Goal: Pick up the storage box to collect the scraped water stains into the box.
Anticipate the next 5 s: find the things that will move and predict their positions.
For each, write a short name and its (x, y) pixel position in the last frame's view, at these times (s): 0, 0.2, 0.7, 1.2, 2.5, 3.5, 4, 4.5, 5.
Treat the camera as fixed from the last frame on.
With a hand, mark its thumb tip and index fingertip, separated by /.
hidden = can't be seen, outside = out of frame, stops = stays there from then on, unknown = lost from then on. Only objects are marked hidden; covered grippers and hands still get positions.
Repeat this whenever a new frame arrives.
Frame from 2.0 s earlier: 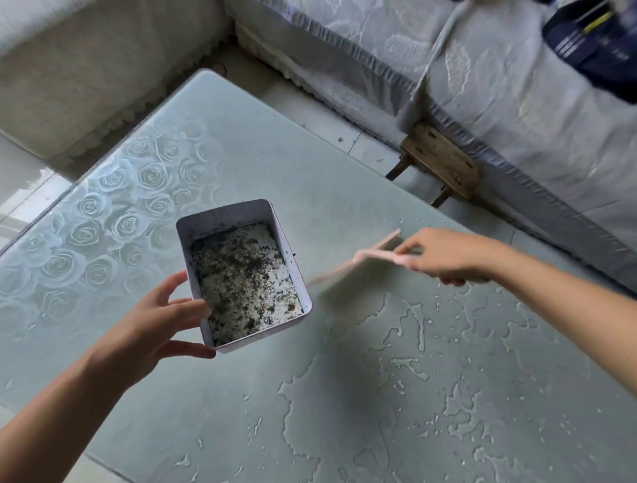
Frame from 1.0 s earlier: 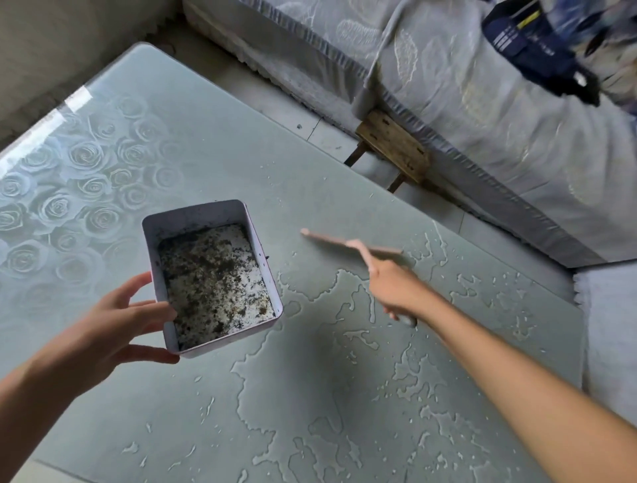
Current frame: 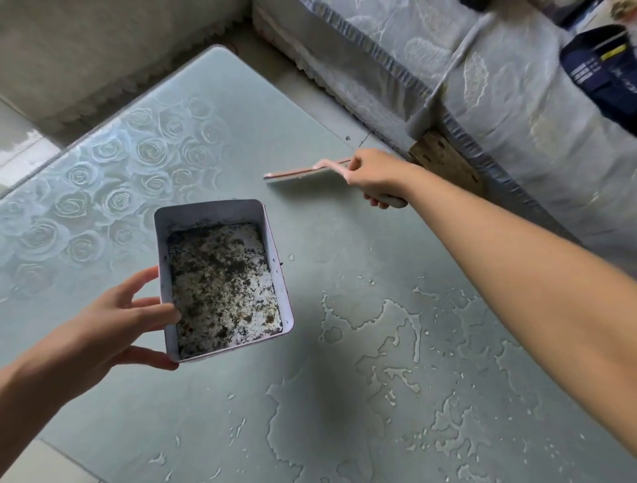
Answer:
dirty lavender rectangular storage box: (222, 280) (204, 273) (142, 251) (81, 215) (25, 168) (19, 236) (89, 257) (183, 260) (245, 315)
pink squeegee: (335, 166) (346, 227) (285, 206) (163, 103) (231, 200) (185, 151) (306, 213) (376, 203) (436, 306)
left hand: (179, 315)/(182, 271) (160, 309)/(164, 263) (88, 285)/(97, 240) (18, 242)/(41, 201) outside outside (24, 293)/(60, 251) (121, 285)/(154, 244) (211, 363)/(225, 313)
right hand: (355, 176)/(353, 181) (369, 236)/(367, 239) (310, 207)/(311, 215) (185, 103)/(186, 107) (250, 210)/(251, 211) (211, 161)/(215, 163) (336, 243)/(331, 237) (396, 219)/(383, 220) (469, 336)/(456, 331)

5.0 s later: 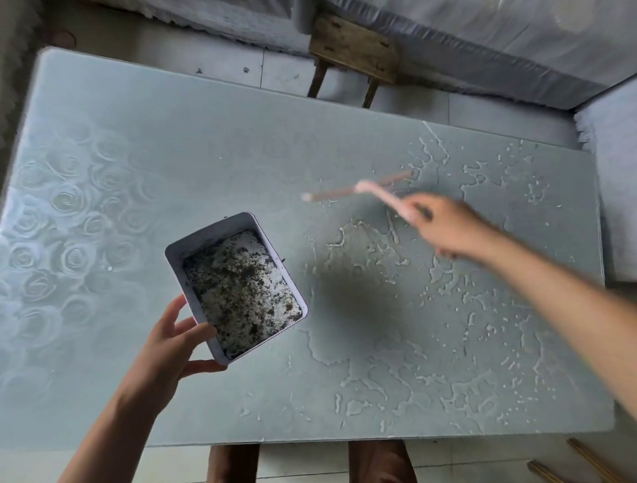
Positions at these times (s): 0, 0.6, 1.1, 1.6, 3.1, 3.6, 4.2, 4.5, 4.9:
dirty lavender rectangular storage box: (236, 288) (311, 312) (310, 388) (301, 404) outside outside (325, 467) stops
pink squeegee: (381, 194) (416, 227) (399, 243) (395, 255) (409, 305) (390, 306) (379, 331) (374, 365) (373, 382)
left hand: (231, 334)/(220, 295) (314, 363)/(300, 331) (314, 438)/(294, 412) (308, 457)/(275, 428) outside outside outside stops
right hand: (415, 203)/(405, 205) (421, 251)/(412, 244) (403, 267)/(388, 243) (398, 273)/(387, 271) (463, 290)/(447, 284) (417, 275)/(413, 262) (412, 295)/(401, 286) (401, 331)/(390, 321) (397, 351)/(386, 336)

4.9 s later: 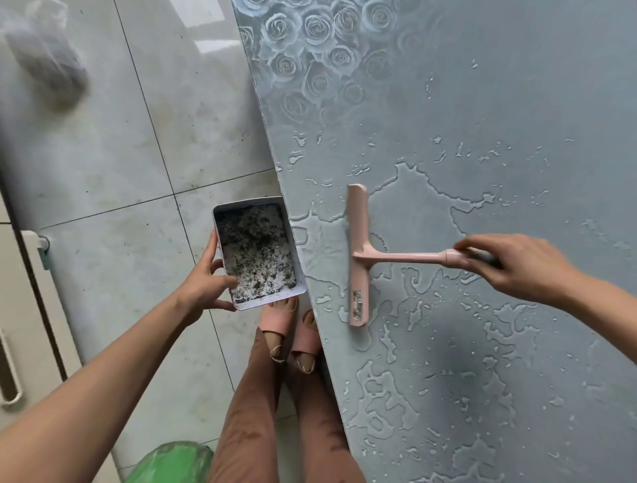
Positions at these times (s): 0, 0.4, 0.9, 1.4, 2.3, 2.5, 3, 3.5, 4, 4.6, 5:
dirty lavender rectangular storage box: (259, 252) (258, 253) (258, 253) (260, 248) (255, 234) (255, 235) (253, 226) (249, 209) (247, 206) (251, 221) (253, 226)
pink squeegee: (388, 257) (397, 253) (357, 237) (331, 199) (424, 204) (427, 213) (406, 192) (358, 177) (329, 171) (472, 203) (411, 223)
left hand: (233, 287)/(217, 228) (233, 287)/(216, 228) (233, 288)/(216, 229) (232, 281)/(214, 224) (228, 265)/(208, 208) (229, 267)/(210, 210) (228, 259)/(209, 204) (221, 242)/(207, 184) (221, 238)/(203, 180) (224, 254)/(206, 197) (224, 259)/(214, 201)
right hand: (455, 260)/(451, 253) (473, 261)/(465, 253) (427, 238)/(427, 233) (392, 198)/(395, 189) (517, 231)/(484, 206) (504, 226)/(474, 205) (485, 184)/(458, 175) (423, 171)/(399, 162) (386, 155)/(363, 151) (580, 206)/(540, 198) (493, 224)/(466, 221)

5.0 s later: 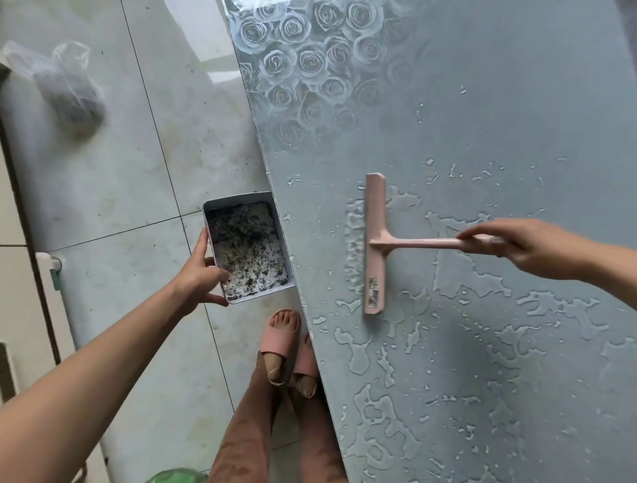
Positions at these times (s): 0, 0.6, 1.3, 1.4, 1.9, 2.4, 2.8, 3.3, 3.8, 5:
dirty lavender rectangular storage box: (250, 247) (251, 247) (254, 259) (253, 257) (251, 247) (247, 234) (247, 237) (249, 249) (253, 267) (262, 305)
pink squeegee: (404, 243) (368, 231) (360, 224) (333, 229) (383, 198) (310, 183) (309, 181) (408, 261) (424, 292) (403, 325)
left hand: (221, 279)/(213, 223) (219, 280)/(211, 222) (225, 291)/(211, 235) (225, 290)/(210, 234) (223, 279)/(208, 224) (220, 267)/(205, 212) (220, 270)/(205, 213) (222, 282)/(208, 226) (227, 301)/(216, 245) (232, 337)/(224, 280)
right hand: (485, 244)/(458, 241) (436, 229)/(416, 225) (411, 217)/(394, 212) (386, 218)/(368, 215) (432, 190)/(418, 182) (368, 171)/(348, 169) (360, 183)/(350, 175) (432, 296)/(424, 271) (430, 334)/(426, 303) (409, 367)/(406, 334)

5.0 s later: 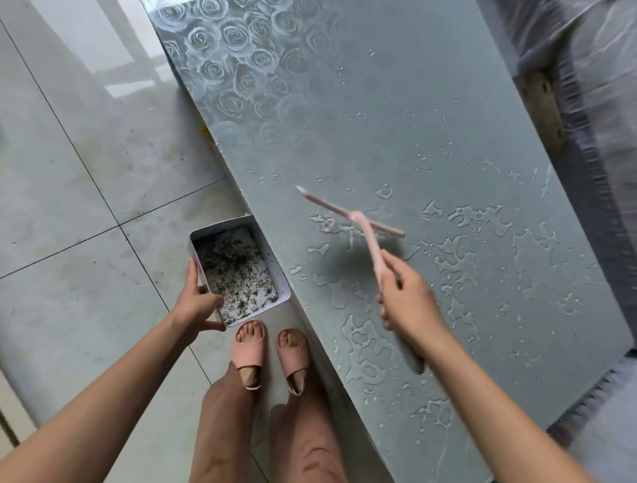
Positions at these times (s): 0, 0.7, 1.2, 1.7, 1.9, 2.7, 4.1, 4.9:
dirty lavender rectangular storage box: (239, 271) (243, 276) (244, 278) (244, 274) (244, 275) (243, 276) (119, 202) (149, 5)
pink squeegee: (369, 236) (394, 248) (364, 245) (333, 245) (357, 229) (289, 236) (188, 18) outside
left hand: (217, 305)/(194, 256) (223, 313)/(203, 262) (226, 315)/(200, 264) (225, 313)/(199, 262) (225, 314)/(198, 262) (228, 312)/(196, 264) (77, 240)/(57, 175) (112, 34)/outside
right hand: (382, 266)/(374, 244) (440, 249)/(425, 240) (405, 240)/(388, 230) (373, 236)/(359, 230) (402, 223)/(387, 217) (325, 226)/(315, 223) (217, 36)/(213, 35) outside

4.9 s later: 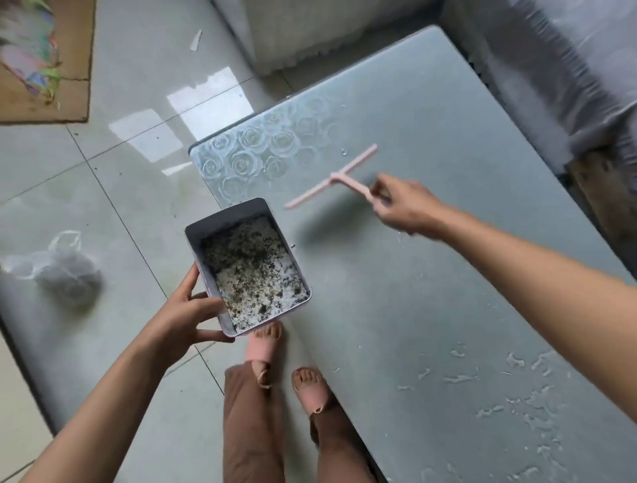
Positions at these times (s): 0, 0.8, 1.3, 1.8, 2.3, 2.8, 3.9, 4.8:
dirty lavender rectangular storage box: (248, 267) (255, 190) (268, 177) (305, 166) (346, 176) (381, 209) (408, 243) (415, 204)
pink squeegee: (351, 183) (353, 133) (400, 180) (406, 184) (421, 215) (510, 289) (494, 125) (545, 148)
left hand: (225, 310)/(221, 256) (215, 210)/(236, 166) (227, 193)/(248, 157) (273, 182)/(294, 147) (310, 188)/(339, 153) (349, 227)/(371, 191) (373, 253)/(393, 210) (376, 200)/(410, 163)
right hand: (371, 197)/(369, 195) (368, 142)/(366, 146) (420, 202)/(418, 203) (430, 217)/(427, 218) (442, 242)/(437, 241) (544, 308)/(534, 306) (515, 147)/(506, 143) (577, 173)/(555, 168)

